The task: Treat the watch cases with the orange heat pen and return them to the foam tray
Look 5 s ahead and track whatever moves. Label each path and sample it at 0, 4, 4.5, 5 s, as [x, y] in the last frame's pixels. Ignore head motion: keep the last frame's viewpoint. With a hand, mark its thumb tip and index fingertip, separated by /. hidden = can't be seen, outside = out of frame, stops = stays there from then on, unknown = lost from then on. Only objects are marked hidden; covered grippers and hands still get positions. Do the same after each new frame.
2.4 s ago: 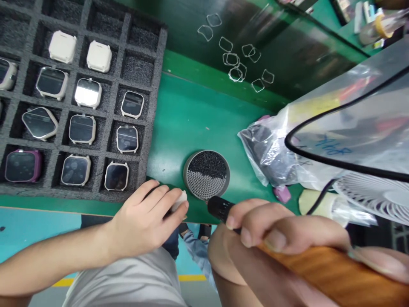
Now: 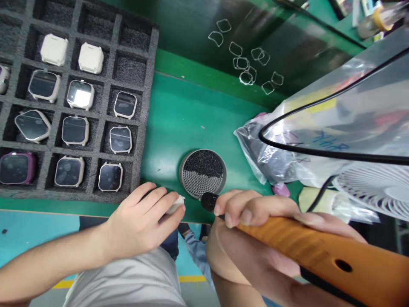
orange pen tool with black tip: [310, 247] [289, 277] [276, 255] [264, 248]
left hand: [169, 210]/[181, 208] [183, 211]/[179, 202] [183, 214]/[183, 203] [180, 208]/[182, 202]

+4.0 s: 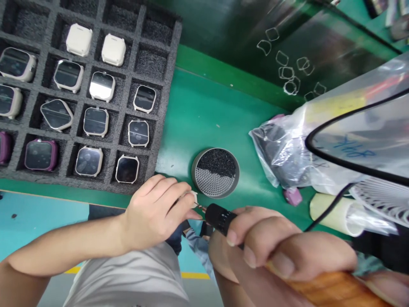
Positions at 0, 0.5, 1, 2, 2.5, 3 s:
orange pen tool with black tip: [313, 280] [304, 257] [293, 249] [334, 250] [331, 249] hidden
right hand: [319, 306]/[285, 270] [328, 272]/[318, 240] [304, 255]/[299, 233] outside/[340, 226] unknown

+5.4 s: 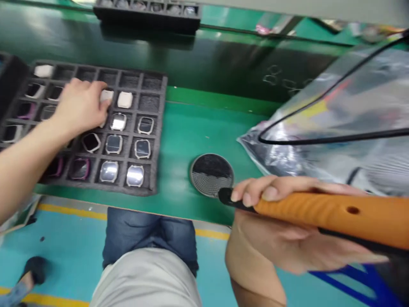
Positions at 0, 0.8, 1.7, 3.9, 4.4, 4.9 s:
orange pen tool with black tip: [320, 211] [341, 194] [305, 212] hidden [299, 187] [300, 220]
white watch case: [106, 97] [190, 204] [194, 199] stops
left hand: [111, 100]/[101, 88] [174, 206]/[189, 205] [195, 211]/[202, 203] [190, 212]/[201, 204] [186, 216]/[200, 205] [188, 210]/[202, 204]
right hand: [387, 257]/[331, 189] [333, 213]/[300, 173] [392, 258]/[321, 191] unknown

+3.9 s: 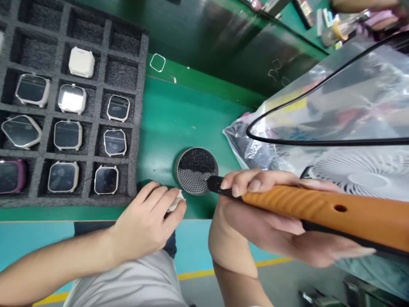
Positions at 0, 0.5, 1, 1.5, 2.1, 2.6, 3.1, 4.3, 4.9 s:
orange pen tool with black tip: hidden [310, 203] [308, 243] [278, 238] [266, 236] [304, 245] hidden [251, 229] [268, 231]
left hand: [172, 211]/[184, 200] [168, 215]/[182, 202] [170, 208]/[184, 201] [173, 209]/[184, 202] [173, 209]/[184, 202] [180, 212]/[182, 199] [172, 211]/[179, 201] [171, 203]/[178, 199] [175, 203]/[178, 195]

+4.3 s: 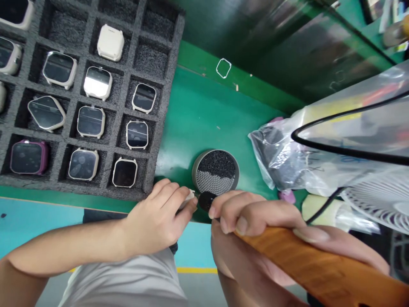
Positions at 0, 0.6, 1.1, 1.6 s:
orange pen tool with black tip: [304, 260] [340, 272] [350, 240] [358, 262]

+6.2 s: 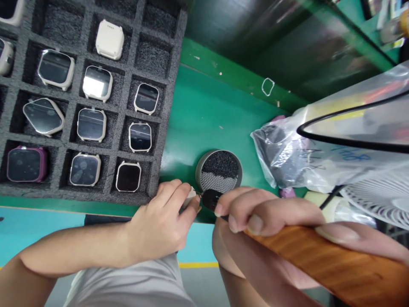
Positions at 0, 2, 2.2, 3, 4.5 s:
orange pen tool with black tip: [310, 252] hidden outside outside outside
white watch case: [190, 195] hidden hidden [72, 20] [72, 20]
white watch case: [110, 40] [110, 40] [118, 33] hidden [197, 201]
left hand: [186, 210]/[196, 199] [97, 42]/[89, 30] [128, 44]/[97, 9] [195, 205]/[208, 196] [186, 211]/[203, 204]

